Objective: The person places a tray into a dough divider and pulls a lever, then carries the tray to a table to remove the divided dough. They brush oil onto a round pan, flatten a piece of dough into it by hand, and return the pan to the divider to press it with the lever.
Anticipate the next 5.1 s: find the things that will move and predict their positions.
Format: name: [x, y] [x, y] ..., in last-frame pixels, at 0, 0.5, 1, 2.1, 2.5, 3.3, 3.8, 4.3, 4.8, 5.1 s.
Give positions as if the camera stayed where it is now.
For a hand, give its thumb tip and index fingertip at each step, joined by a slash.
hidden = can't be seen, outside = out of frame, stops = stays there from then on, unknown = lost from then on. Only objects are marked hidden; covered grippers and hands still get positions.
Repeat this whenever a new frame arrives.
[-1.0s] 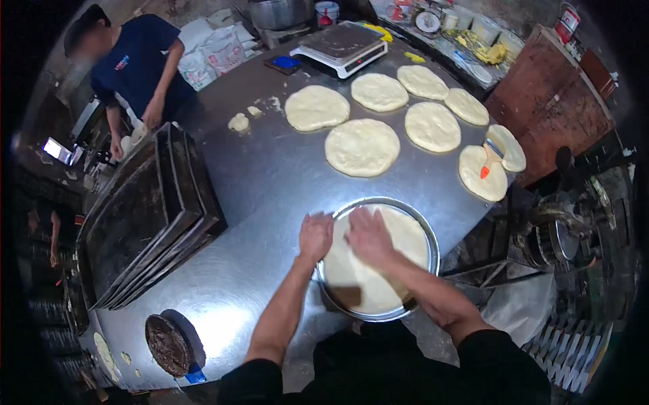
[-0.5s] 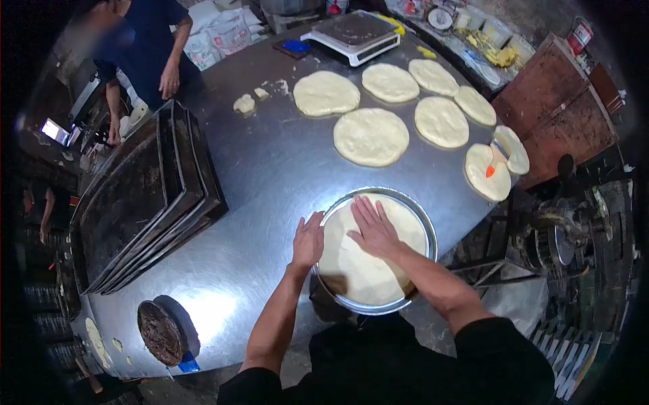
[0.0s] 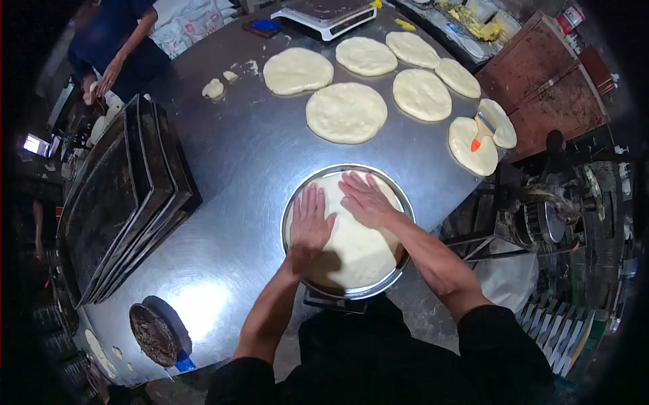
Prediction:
round metal pan with handle: [348, 231] [347, 240] [344, 244] [338, 242] [343, 258] [359, 253] [360, 243] [371, 245] [372, 237] [369, 235]
large flattened dough round: [347, 233] [345, 240] [342, 246] [338, 243] [343, 258] [358, 254] [359, 244] [369, 247] [367, 237] [368, 235]
left hand: [333, 218]/[321, 194] [306, 208]/[298, 189] [286, 219]/[284, 205] [276, 238]/[272, 221] [340, 229]/[341, 207] [353, 231]/[348, 206] [311, 207]/[307, 193] [346, 224]/[342, 202] [376, 217]/[369, 191] [410, 243]/[413, 217]
right hand: [346, 207]/[347, 182] [339, 214]/[346, 188] [308, 236]/[309, 208] [321, 245]/[317, 216] [355, 227]/[358, 206] [366, 220]/[371, 201] [351, 219]/[363, 192] [362, 217]/[370, 191] [414, 210]/[414, 192] [424, 220]/[427, 208]

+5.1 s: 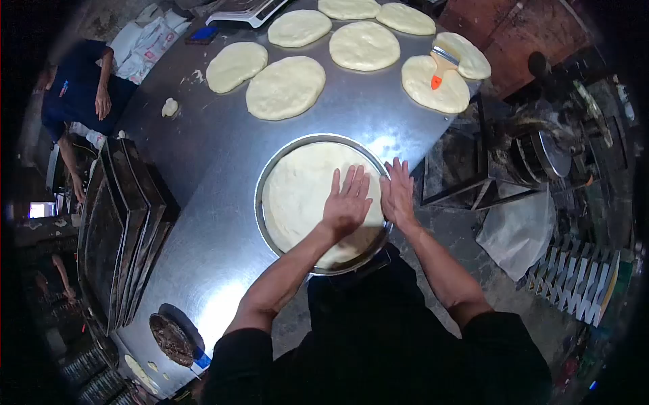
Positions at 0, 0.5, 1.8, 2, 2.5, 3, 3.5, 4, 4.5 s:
round metal pan with handle: [324, 204] [365, 215] [526, 172] [534, 174] stops
large flattened dough round: [322, 204] [362, 214] hidden hidden hidden hidden hidden hidden hidden
long metal dough divider lever: hidden hidden hidden hidden hidden [582, 188] [581, 174] [560, 156] [572, 154]
left hand: [372, 203]/[368, 175] [317, 279]/[321, 292] [518, 181]/[514, 182] [580, 149]/[580, 145] unknown
right hand: [383, 176]/[388, 162] [425, 220]/[423, 217] [609, 157]/[616, 146] unknown

